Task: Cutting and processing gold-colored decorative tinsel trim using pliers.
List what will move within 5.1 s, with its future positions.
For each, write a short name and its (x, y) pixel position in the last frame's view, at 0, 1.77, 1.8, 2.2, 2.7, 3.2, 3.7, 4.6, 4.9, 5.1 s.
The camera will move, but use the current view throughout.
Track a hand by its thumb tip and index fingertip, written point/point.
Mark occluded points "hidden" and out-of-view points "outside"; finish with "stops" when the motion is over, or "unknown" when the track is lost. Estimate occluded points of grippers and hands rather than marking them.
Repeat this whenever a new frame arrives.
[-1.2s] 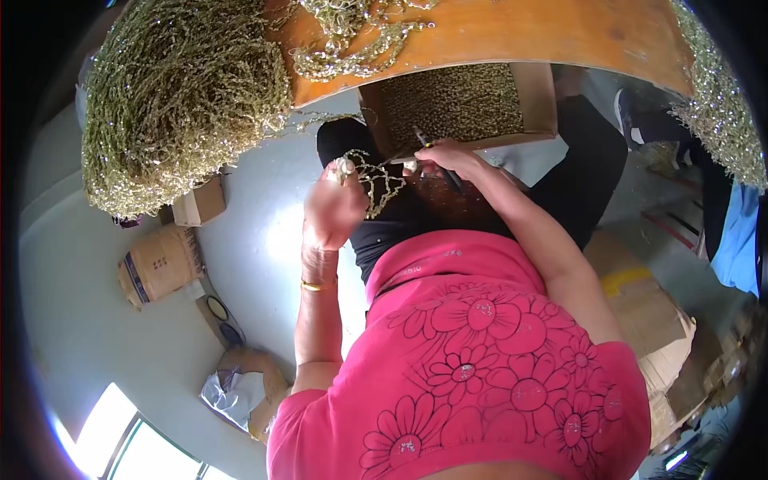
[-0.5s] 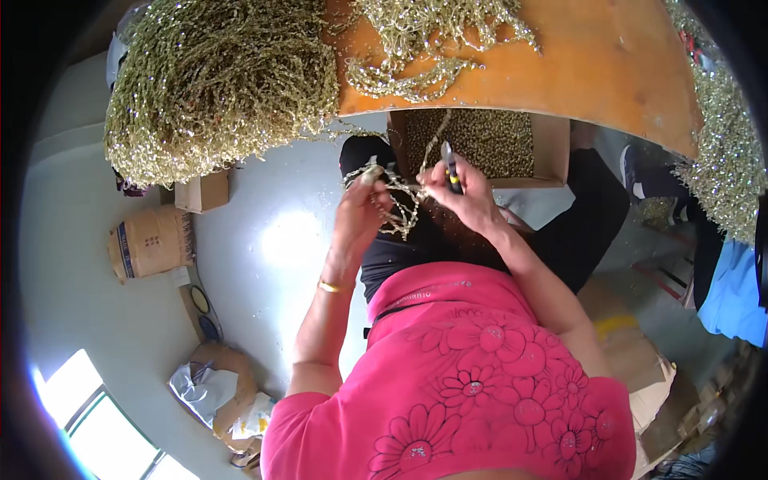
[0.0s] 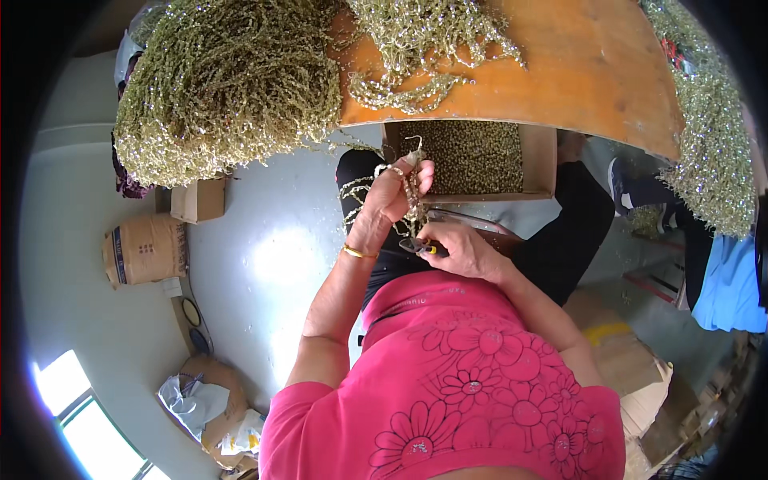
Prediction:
black and yellow pliers: (427, 248) (364, 166) (367, 165) (447, 165) (469, 178) (438, 207) (457, 197) (395, 201) (427, 186) (403, 206)
bunch of gold tinsel strands: (412, 198) (409, 229) (411, 229) (384, 252) (348, 235) (387, 218) (370, 208) (277, 255) (286, 251) (288, 251)
left hand: (411, 159)/(422, 160) (480, 261)/(499, 259) (478, 266)/(497, 264) (310, 285)/(328, 280) (268, 250)/(286, 241) (372, 189)/(391, 178) (313, 200)/(325, 190) (180, 280)/(182, 281) (189, 272)/(187, 262) (210, 258)/(212, 246)
right hand: (426, 254)/(426, 240) (362, 180)/(370, 166) (363, 180)/(372, 166) (428, 177)/(432, 170) (453, 175)/(455, 170) (420, 223)/(423, 214) (442, 210)/(450, 203) (390, 212)/(394, 198) (420, 195)/(426, 185) (395, 217)/(397, 220)

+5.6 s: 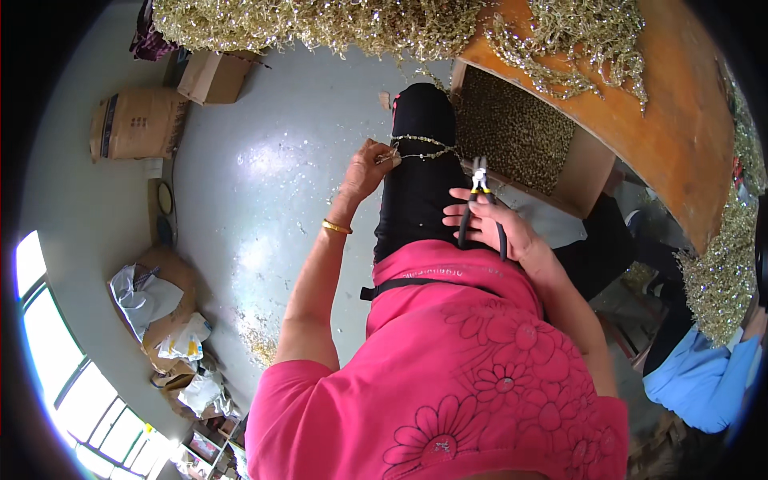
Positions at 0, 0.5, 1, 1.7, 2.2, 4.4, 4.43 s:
black and yellow pliers: (481, 196) (436, 183) (439, 180) (461, 208) (504, 147) (577, 216) (578, 214)
bunch of gold tinsel strands: (408, 146) (407, 142) (406, 145) (412, 138) (426, 116) (702, 182) (702, 182)
left hand: (394, 157)/(391, 148) (402, 151)/(403, 152) (406, 158)/(406, 160) (390, 125)/(391, 136) (437, 121)/(437, 121) (661, 211)/(674, 195) (646, 208)/(661, 197)
right hand: (476, 202)/(455, 193) (434, 187)/(418, 196) (427, 185)/(425, 196) (459, 225)/(466, 212) (475, 155)/(489, 131) (583, 210)/(571, 201) (582, 208)/(570, 200)

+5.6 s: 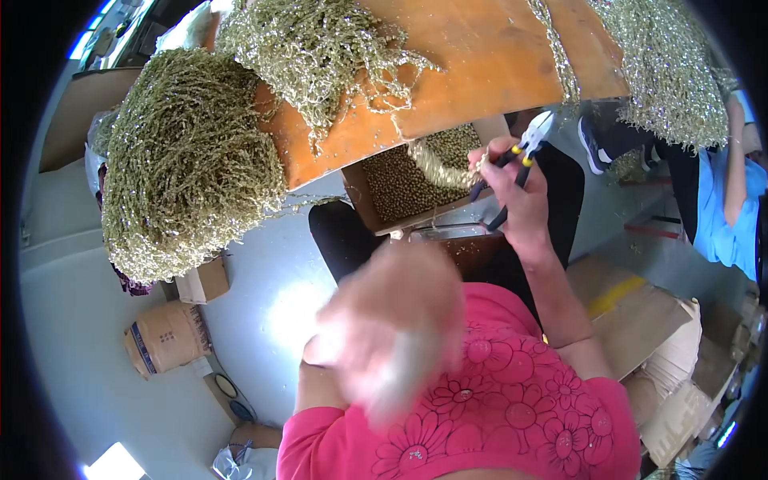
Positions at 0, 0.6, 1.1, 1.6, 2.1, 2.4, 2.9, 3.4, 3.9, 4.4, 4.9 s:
black and yellow pliers: (518, 158) (528, 144) (526, 137) (538, 146) (493, 166) (471, 222) (476, 207) (462, 210) (433, 201) stops
bunch of gold tinsel strands: (444, 174) (466, 167) (472, 165) (481, 179) (433, 224) (440, 220) (432, 200) (429, 211) (409, 208) (397, 220) (400, 214)
left hand: (415, 217)/(406, 218) outside (429, 99)/(427, 83) (427, 102)/(424, 80) (458, 200)/(463, 192) (427, 189)/(451, 191) (433, 200)/(444, 200) (428, 201)/(438, 198) (409, 201)/(409, 195) (394, 189)/(409, 207) (403, 201)/(407, 203)
right hand: (488, 168)/(491, 149) (504, 152)/(504, 129) (505, 147)/(503, 123) (511, 161)/(511, 133) (467, 172)/(470, 162) (461, 239)/(452, 231) (471, 222)/(471, 191) (462, 230)/(463, 197) (435, 209)/(442, 200) (426, 217)/(418, 215) (428, 207)/(437, 198)

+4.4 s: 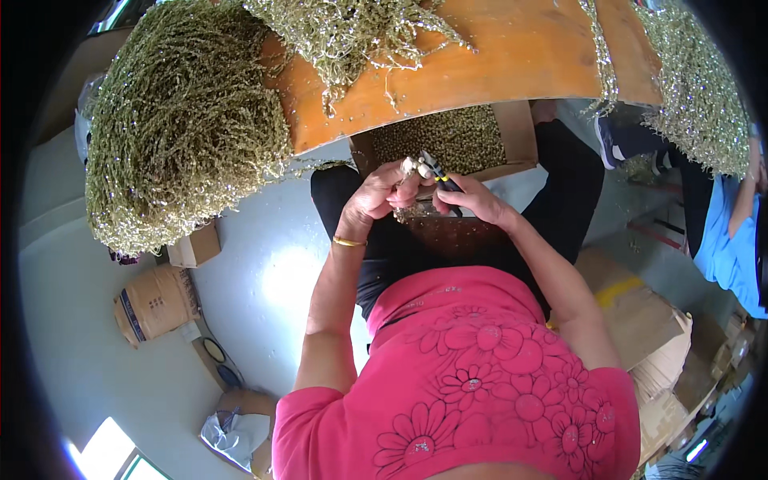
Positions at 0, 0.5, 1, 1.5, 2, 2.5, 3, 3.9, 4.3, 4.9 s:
black and yellow pliers: (442, 179) (440, 174) (429, 177) (431, 169) (462, 160) (430, 143) (430, 148) (450, 148) (459, 151) (459, 148)
bunch of gold tinsel strands: (406, 192) (408, 185) (400, 191) (399, 196) (385, 185) (411, 177) (411, 182) (421, 174) (421, 178) (425, 183)
left hand: (409, 161)/(423, 181) (415, 173)/(418, 175) (394, 155)/(406, 174) (401, 162)/(413, 174) (379, 167)/(389, 169) (411, 172)/(410, 164) (408, 170)/(406, 165) (416, 172)/(414, 166) (419, 171)/(416, 167) (421, 177)/(423, 174)
right hand: (440, 194)/(430, 190) (440, 181)/(450, 173) (423, 186)/(412, 183) (426, 182)/(435, 170) (452, 172)/(449, 166) (417, 163)/(418, 148) (413, 170)/(416, 151) (428, 172)/(428, 147) (432, 171)/(436, 145) (434, 171)/(436, 146)

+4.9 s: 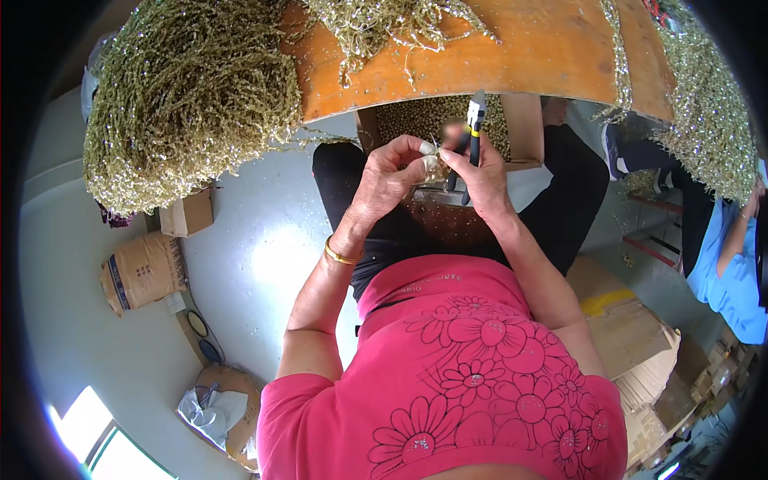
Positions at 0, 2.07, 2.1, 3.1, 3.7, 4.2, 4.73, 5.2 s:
black and yellow pliers: (472, 136) (484, 161) (486, 161) (480, 170) (450, 151) (483, 137) (493, 142) (505, 155)
bunch of gold tinsel strands: (433, 166) (450, 183) (450, 183) (437, 168) (418, 132) (409, 160) (435, 177) (420, 170)
left hand: (430, 159)/(433, 157) (416, 142)/(422, 170) (418, 142)/(425, 171) (390, 120)/(417, 143) (377, 83)/(369, 101) (394, 125)/(394, 125) (437, 178)/(443, 171) (412, 160)/(421, 158)
right hand: (444, 155)/(448, 130) (498, 192)/(463, 169) (496, 196)/(462, 172) (479, 198)/(461, 178) (425, 172)/(433, 146) (455, 159)/(459, 133) (463, 164)/(466, 136) (485, 169)/(483, 149)

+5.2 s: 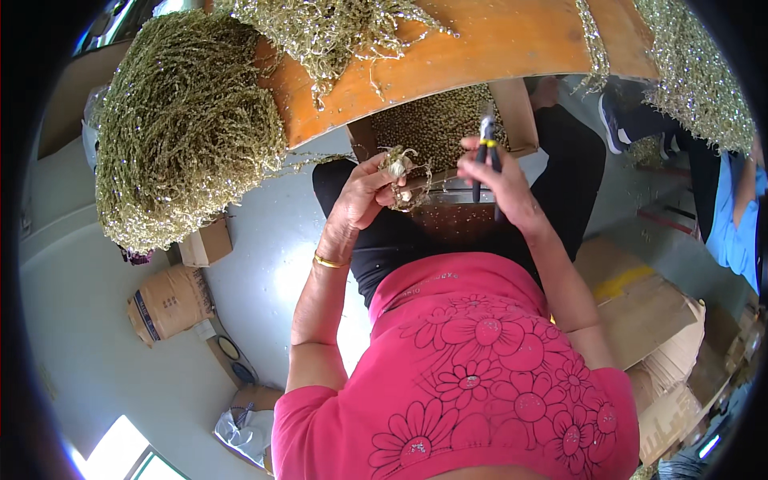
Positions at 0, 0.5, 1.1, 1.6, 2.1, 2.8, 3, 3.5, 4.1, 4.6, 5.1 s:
black and yellow pliers: (487, 146) (457, 177) (481, 147) (430, 161) (461, 147) (477, 129) (480, 130) (478, 130) (484, 133) (470, 182) (469, 176)
bunch of gold tinsel strands: (406, 175) (408, 168) (411, 159) (405, 170) (393, 167) (419, 166) (432, 144) stops
left hand: (396, 167)/(406, 163) (397, 163)/(406, 159) (402, 161)/(407, 154) (346, 139)/(373, 144) (334, 137)/(361, 133) (355, 188)/(373, 168) (441, 162)/(436, 129) (451, 164)/(443, 146) (438, 146)/(444, 148) (439, 150)/(442, 149) (440, 153)/(436, 145)
right hand: (469, 164)/(466, 144) (465, 191)/(463, 157) (466, 158)/(466, 151) (430, 187)/(417, 178) (442, 158)/(441, 154) (456, 136)/(451, 121) (449, 142)/(455, 119) (450, 147)/(458, 120) (464, 149)/(470, 127) (461, 203)/(450, 188) (460, 197)/(449, 181)

